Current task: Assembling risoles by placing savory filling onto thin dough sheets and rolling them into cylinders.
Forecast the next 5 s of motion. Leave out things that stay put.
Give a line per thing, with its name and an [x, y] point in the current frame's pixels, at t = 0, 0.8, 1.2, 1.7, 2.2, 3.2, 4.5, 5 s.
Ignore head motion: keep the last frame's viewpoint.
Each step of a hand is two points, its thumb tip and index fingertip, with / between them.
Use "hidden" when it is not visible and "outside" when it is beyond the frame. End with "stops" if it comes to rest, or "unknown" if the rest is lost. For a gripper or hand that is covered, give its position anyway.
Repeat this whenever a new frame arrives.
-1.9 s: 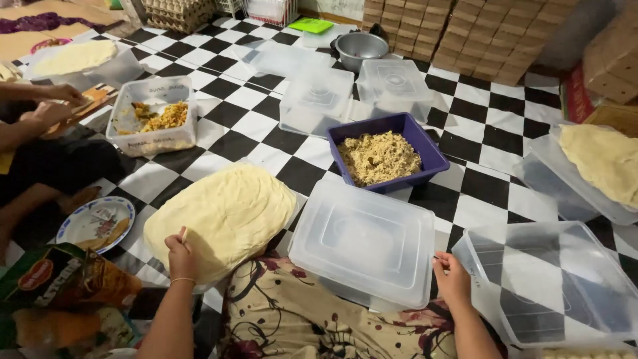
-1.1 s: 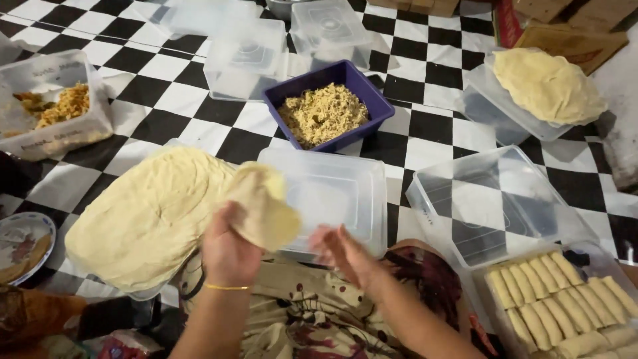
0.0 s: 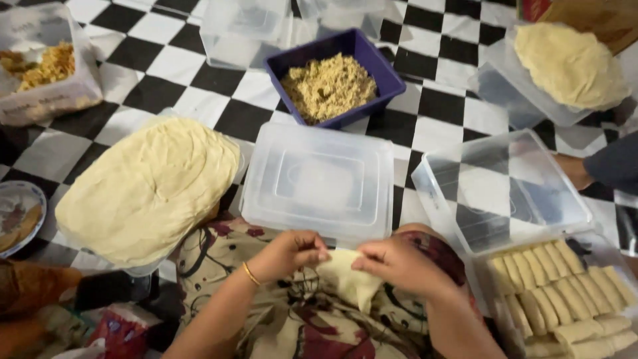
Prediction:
thin round dough sheet (risole wrapper): [351, 276] [344, 155] [333, 190] [332, 192] [332, 196] stops
portion of shredded savory filling: hidden hidden hidden hidden hidden hidden [350, 102] [345, 140]
left hand: [324, 257]/[324, 259] [321, 172]/[321, 170] [318, 225]/[317, 224] [318, 234]/[319, 225] [309, 218]/[309, 209] [280, 180]/[268, 171] [296, 158]/[294, 157] [291, 164]/[289, 163]
right hand: [356, 266]/[363, 270] [358, 177]/[356, 176] [348, 224]/[349, 228] [347, 228]/[347, 226] [362, 203]/[362, 207] [401, 170]/[404, 171] [342, 97]/[346, 100] [353, 136]/[350, 129]

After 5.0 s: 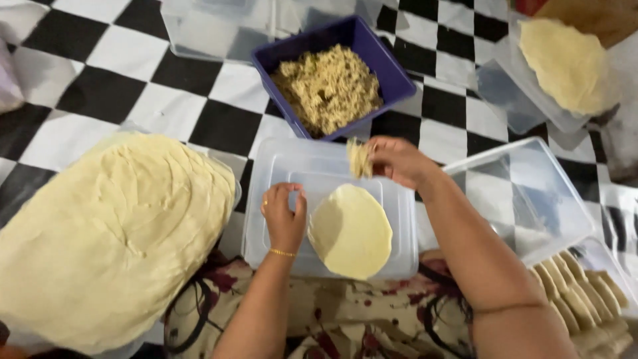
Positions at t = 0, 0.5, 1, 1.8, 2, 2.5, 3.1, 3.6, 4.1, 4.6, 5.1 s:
portion of shredded savory filling: [359, 159] [353, 243] [353, 240] [358, 243] [358, 243] [358, 244] stops
left hand: [303, 193]/[300, 192] [345, 251]/[344, 242] [341, 249]/[338, 243] [340, 246]/[338, 232] [336, 239]/[336, 231] [351, 249]/[348, 241] [352, 246]/[347, 231] [344, 224]/[337, 210] [339, 224]/[335, 214] [327, 217]/[326, 212] [335, 239]/[335, 230]
right hand: [371, 157]/[367, 149] [361, 252]/[354, 243] [369, 243]/[365, 233] [396, 72]/[391, 62] [391, 167]/[390, 169] [370, 255]/[361, 239] [373, 221]/[364, 209] [327, 120]/[328, 127] [328, 115]/[328, 116] [347, 94]/[354, 93] [366, 217]/[365, 208]

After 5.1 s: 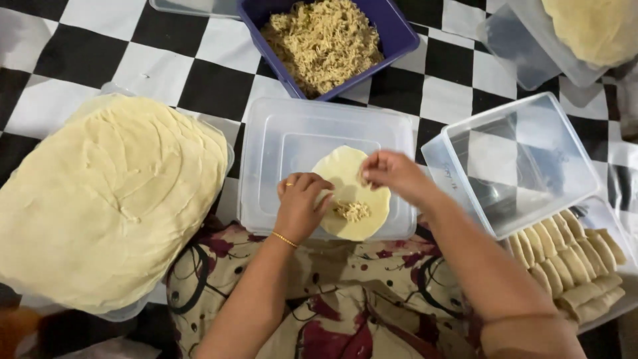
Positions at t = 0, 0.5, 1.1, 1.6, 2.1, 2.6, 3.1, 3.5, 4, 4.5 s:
thin round dough sheet (risole wrapper): [350, 193] [350, 193] [350, 193] [350, 193] [355, 192] [354, 182] [360, 181] [360, 180] stops
left hand: [331, 199]/[332, 189] [359, 212]/[354, 207] [342, 204]/[335, 196] [348, 210]/[340, 198] [337, 232]/[331, 226] [339, 205]/[335, 199] [337, 209]/[330, 199] [337, 211]/[341, 204] [372, 234]/[371, 203] [370, 222]/[359, 189]
right hand: [364, 176]/[364, 166] [373, 208]/[372, 200] [383, 43]/[383, 25] [368, 216]/[364, 203] [371, 245]/[372, 232] [373, 203]/[375, 197] [358, 213]/[347, 203] [363, 215]/[354, 189] [396, 214]/[397, 213] [378, 209]/[376, 205]

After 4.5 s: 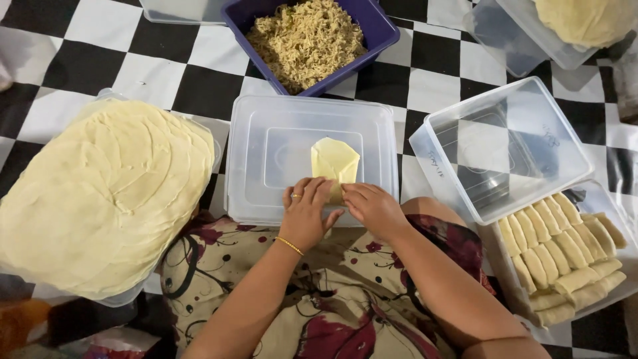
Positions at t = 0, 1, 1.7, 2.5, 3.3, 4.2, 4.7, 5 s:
thin round dough sheet (risole wrapper): [334, 170] [333, 172] [333, 173] [333, 157] [334, 169] [336, 196] [358, 208] [359, 208]
left hand: [343, 213]/[331, 181] [332, 213]/[341, 193] [324, 207]/[323, 190] [317, 165]/[318, 152] [323, 186]/[321, 168] [307, 177]/[339, 172] [294, 170]/[350, 169] [329, 205]/[351, 199]
right hand: [347, 199]/[345, 195] [349, 176]/[355, 176] [342, 210]/[344, 195] [347, 164]/[346, 160] [352, 177]/[351, 173] [342, 181]/[342, 148] [368, 228]/[348, 163] [337, 199]/[353, 185]

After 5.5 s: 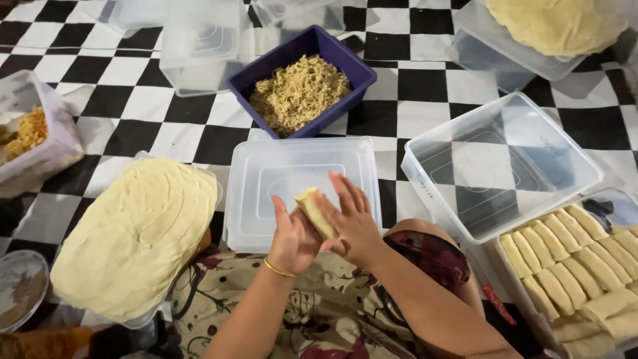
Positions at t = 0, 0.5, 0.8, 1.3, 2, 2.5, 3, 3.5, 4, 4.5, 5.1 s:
thin round dough sheet (risole wrapper): [318, 213] [330, 203] [342, 202] [454, 216] hidden hidden hidden hidden hidden hidden hidden
thin round dough sheet (risole wrapper): hidden hidden hidden hidden [89, 267] [89, 267] [89, 267] [89, 267] [91, 264] [90, 273] [68, 324]
left hand: [265, 200]/[323, 191] [287, 209]/[322, 188] [277, 200]/[317, 198] [231, 242]/[253, 240] [117, 266]/[99, 258] [121, 244]/[117, 224] [107, 239]/[110, 229] [85, 257]/[77, 254] [89, 259]/[89, 249] [78, 303]/[76, 292] outside/[34, 358]
right hand: [319, 256]/[315, 190] [329, 212]/[328, 189] [337, 214]/[342, 185] [452, 220]/[459, 215] [458, 195]/[463, 192] [419, 212]/[427, 202] [417, 209]/[424, 204] [415, 209]/[421, 205] stops

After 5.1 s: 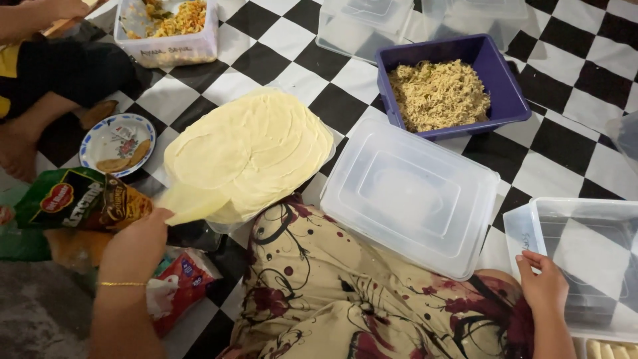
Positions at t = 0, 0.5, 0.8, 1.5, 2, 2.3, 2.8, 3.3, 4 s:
thin round dough sheet (risole wrapper): [193, 202] [311, 263] [385, 277] [429, 259] [430, 184] [422, 200] stops
portion of shredded savory filling: hidden hidden hidden hidden hidden hidden hidden [449, 113] [462, 100]
left hand: [160, 228]/[163, 216] [305, 237]/[293, 237] [377, 260]/[372, 252] [416, 220]/[413, 222] [402, 203]/[403, 196] [387, 237]/[395, 212] [409, 155]/[413, 141] [407, 156]/[411, 148] [397, 179]/[403, 168]
right hand: [521, 260]/[525, 259] [380, 273]/[394, 225] [386, 271]/[387, 248] [473, 239]/[466, 244] [443, 219]/[443, 217] [442, 247]/[434, 235] [455, 118]/[457, 114] [445, 117]/[447, 114] [475, 98]/[473, 98]

